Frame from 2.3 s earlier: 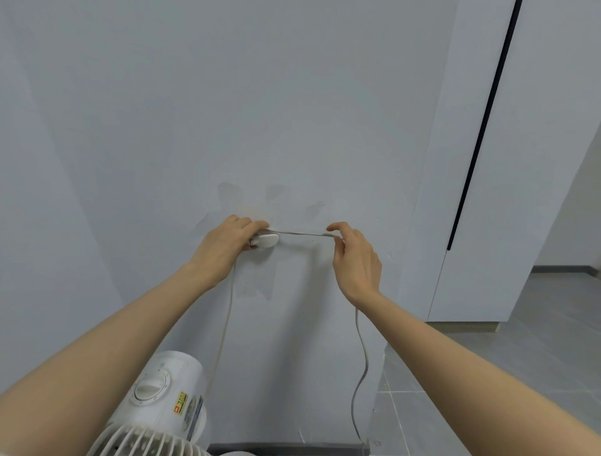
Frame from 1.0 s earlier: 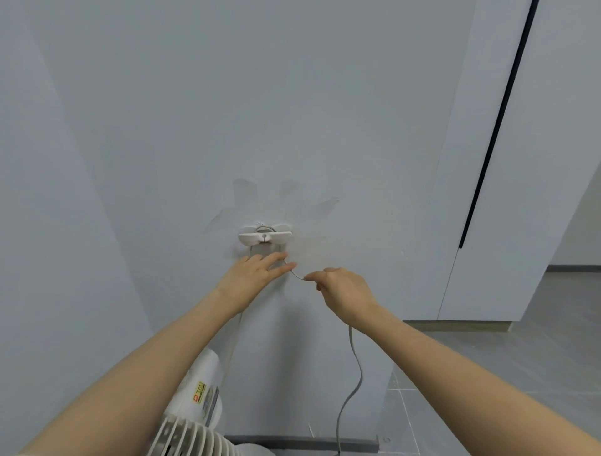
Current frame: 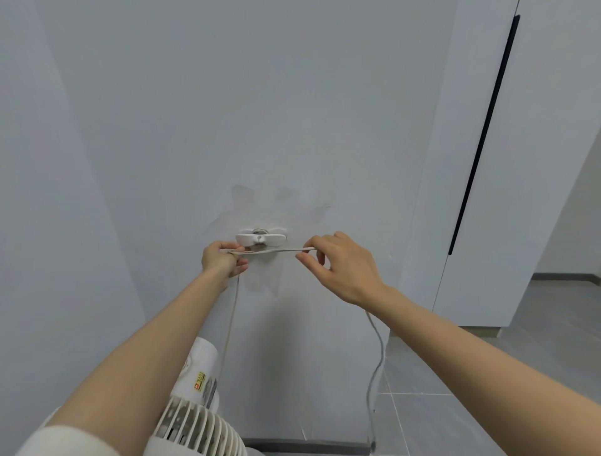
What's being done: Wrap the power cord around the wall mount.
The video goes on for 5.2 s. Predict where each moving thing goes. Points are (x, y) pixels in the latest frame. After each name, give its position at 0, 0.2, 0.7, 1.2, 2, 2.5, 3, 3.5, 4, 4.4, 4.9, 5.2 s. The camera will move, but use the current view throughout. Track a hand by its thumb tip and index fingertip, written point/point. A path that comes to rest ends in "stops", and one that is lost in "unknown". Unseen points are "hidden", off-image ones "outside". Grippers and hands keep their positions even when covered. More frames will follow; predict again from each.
white power cord with plug: (275, 250) (264, 248) (265, 224) (267, 228) (288, 212) (293, 230) (284, 264) (287, 279) (284, 276) (262, 252) (258, 237) (261, 227)
left hand: (239, 249)/(236, 248) (228, 249)/(229, 244) (231, 226)/(232, 221) (234, 216)/(238, 215) (262, 222)/(263, 218) (267, 238)/(267, 228) (265, 238)/(266, 231) (249, 270)/(282, 261) (268, 272)/(265, 270) (244, 251)/(232, 254) (233, 239)/(233, 235) (237, 228)/(234, 223)
right hand: (301, 251)/(306, 254) (295, 249)/(289, 257) (303, 233)/(291, 244) (301, 244)/(291, 255) (319, 220)/(311, 227) (332, 238)/(329, 240) (318, 301)/(292, 271) (329, 293)/(295, 282) (311, 269)/(315, 277) (291, 246)/(292, 254) (282, 237)/(282, 243) (290, 228)/(286, 234)

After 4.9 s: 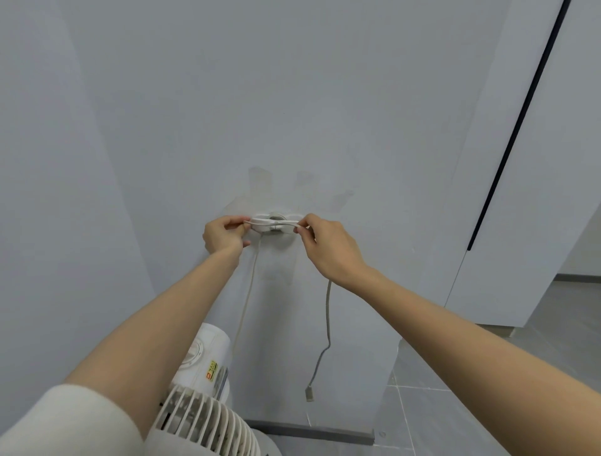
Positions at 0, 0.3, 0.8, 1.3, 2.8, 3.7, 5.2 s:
white power cord with plug: (275, 223) (278, 212) (306, 209) (309, 203) (299, 262) (299, 255) (276, 203)
left hand: (248, 224)/(248, 219) (252, 212)/(250, 207) (273, 210)/(272, 207) (268, 206)/(275, 205) (256, 257)/(297, 247) (274, 248)/(273, 253) (251, 221)/(253, 215)
right hand: (302, 224)/(301, 230) (310, 215)/(305, 220) (349, 209)/(344, 211) (354, 198)/(348, 201) (341, 282)/(305, 270) (332, 255)/(331, 263) (303, 207)/(294, 207)

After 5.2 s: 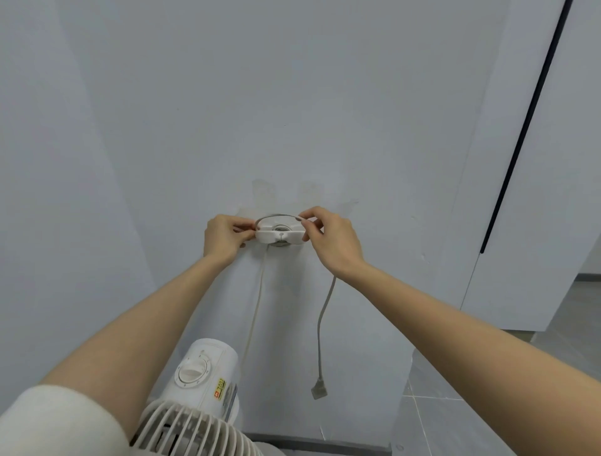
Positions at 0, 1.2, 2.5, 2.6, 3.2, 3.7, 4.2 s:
white power cord with plug: (280, 214) (312, 215) (304, 263) (308, 263) (318, 276) (296, 257) (279, 241)
left hand: (256, 234)/(258, 228) (285, 234)/(286, 227) (284, 235)/(288, 224) (282, 240)/(290, 223) (289, 288)/(310, 264) (273, 254)/(262, 254) (262, 247)/(256, 242)
right hand: (307, 218)/(298, 218) (355, 204)/(346, 205) (331, 297)/(310, 274) (341, 293)/(317, 274) (339, 277)/(329, 272) (329, 251)/(329, 253) (309, 234)/(307, 236)

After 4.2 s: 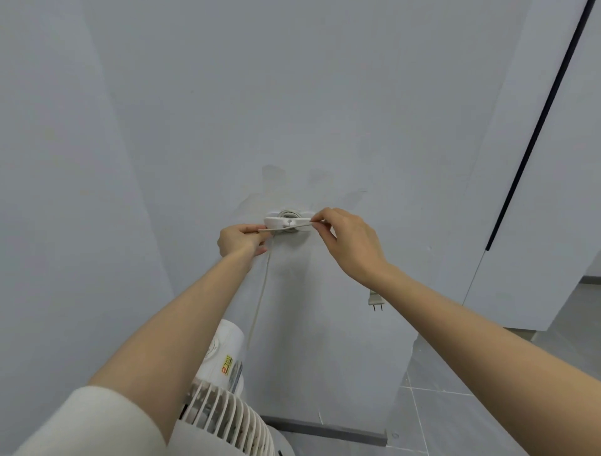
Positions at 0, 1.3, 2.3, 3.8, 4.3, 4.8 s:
white power cord with plug: (287, 228) (316, 198) (318, 241) (309, 254) (288, 230) (282, 212)
left hand: (270, 233)/(264, 228) (282, 202)/(288, 200) (291, 222)/(298, 208) (298, 255)/(294, 254) (264, 233)/(267, 230) (258, 219)/(261, 215)
right hand: (318, 221)/(316, 223) (361, 192)/(356, 196) (346, 265)/(331, 247) (369, 292)/(356, 269) (315, 224)/(315, 229) (305, 210)/(304, 215)

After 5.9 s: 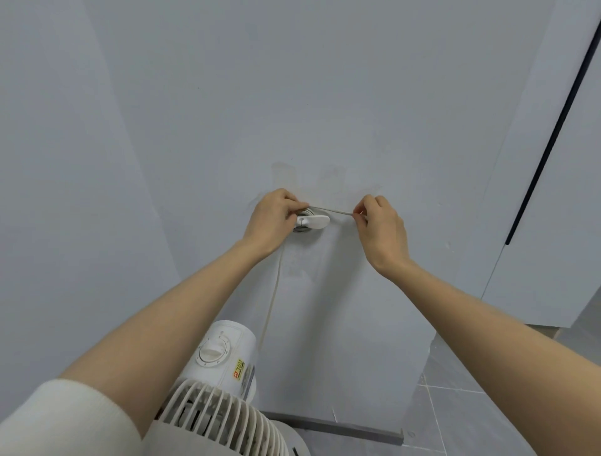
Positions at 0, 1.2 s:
white power cord with plug: (324, 210) (302, 236)
right hand: (363, 213)/(361, 215) (328, 256)/(308, 240)

